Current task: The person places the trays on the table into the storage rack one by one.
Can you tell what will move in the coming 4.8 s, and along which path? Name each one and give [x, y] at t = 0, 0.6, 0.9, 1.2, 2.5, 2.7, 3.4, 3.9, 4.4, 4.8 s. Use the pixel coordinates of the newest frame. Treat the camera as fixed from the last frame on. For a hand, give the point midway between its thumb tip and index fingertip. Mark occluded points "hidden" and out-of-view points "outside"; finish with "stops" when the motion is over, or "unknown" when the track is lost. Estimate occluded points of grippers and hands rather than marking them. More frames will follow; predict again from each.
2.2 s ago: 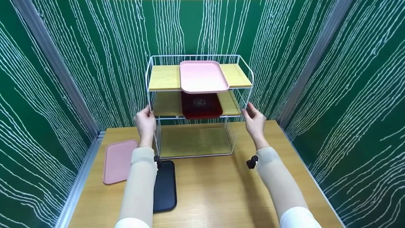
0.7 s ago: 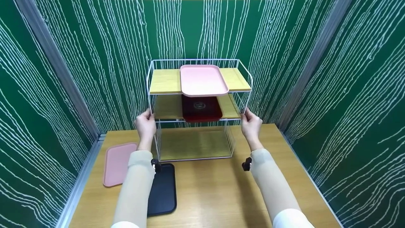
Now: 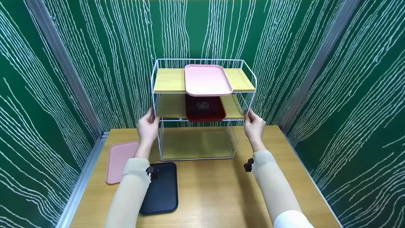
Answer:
left hand: [163, 111] [154, 153] [147, 164] [143, 175] [148, 191] [149, 191] [150, 195] stops

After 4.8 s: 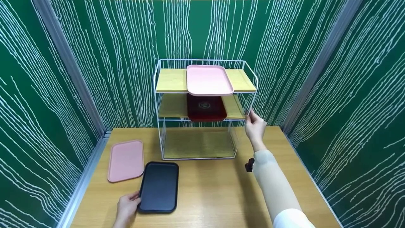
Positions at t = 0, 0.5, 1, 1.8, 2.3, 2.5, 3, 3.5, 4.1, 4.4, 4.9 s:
black rectangular tray: [159, 187] [160, 187] [159, 187] [161, 187] [168, 183] [172, 181] [175, 177] [185, 173] [200, 165] [210, 161] [214, 158]
left hand: [149, 194] [149, 194] [149, 195] [151, 194] [158, 191] [161, 189] [165, 185] [175, 182] [191, 174] [202, 168] [207, 164]

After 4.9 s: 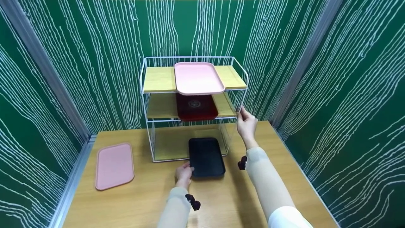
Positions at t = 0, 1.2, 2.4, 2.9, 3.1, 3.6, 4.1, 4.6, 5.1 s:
black rectangular tray: [206, 157] [208, 154] [208, 152] [209, 147] [209, 146] stops
left hand: [200, 164] [205, 165] [207, 165] [210, 163] [211, 162] [210, 162] [210, 161] [205, 159] [189, 164]

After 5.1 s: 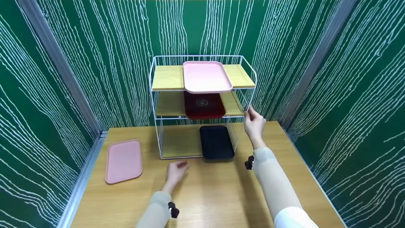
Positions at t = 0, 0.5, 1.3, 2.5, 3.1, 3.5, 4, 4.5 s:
left hand: [195, 162] [164, 167] [118, 174] [115, 177] [111, 178] [111, 181] [115, 182] [118, 181]

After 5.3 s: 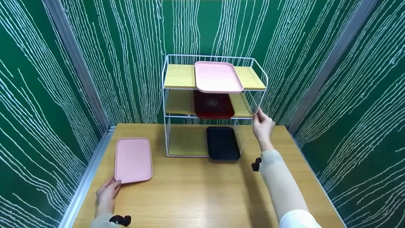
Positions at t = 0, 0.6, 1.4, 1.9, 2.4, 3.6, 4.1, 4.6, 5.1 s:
pink rectangular tray: [134, 160] [135, 162] [138, 161] [140, 162] [147, 164] [181, 164] [184, 158] [187, 149] [190, 146]
left hand: [126, 176] [127, 179] [127, 181] [129, 182] [134, 182] [166, 174] [173, 172] [179, 164] [183, 159]

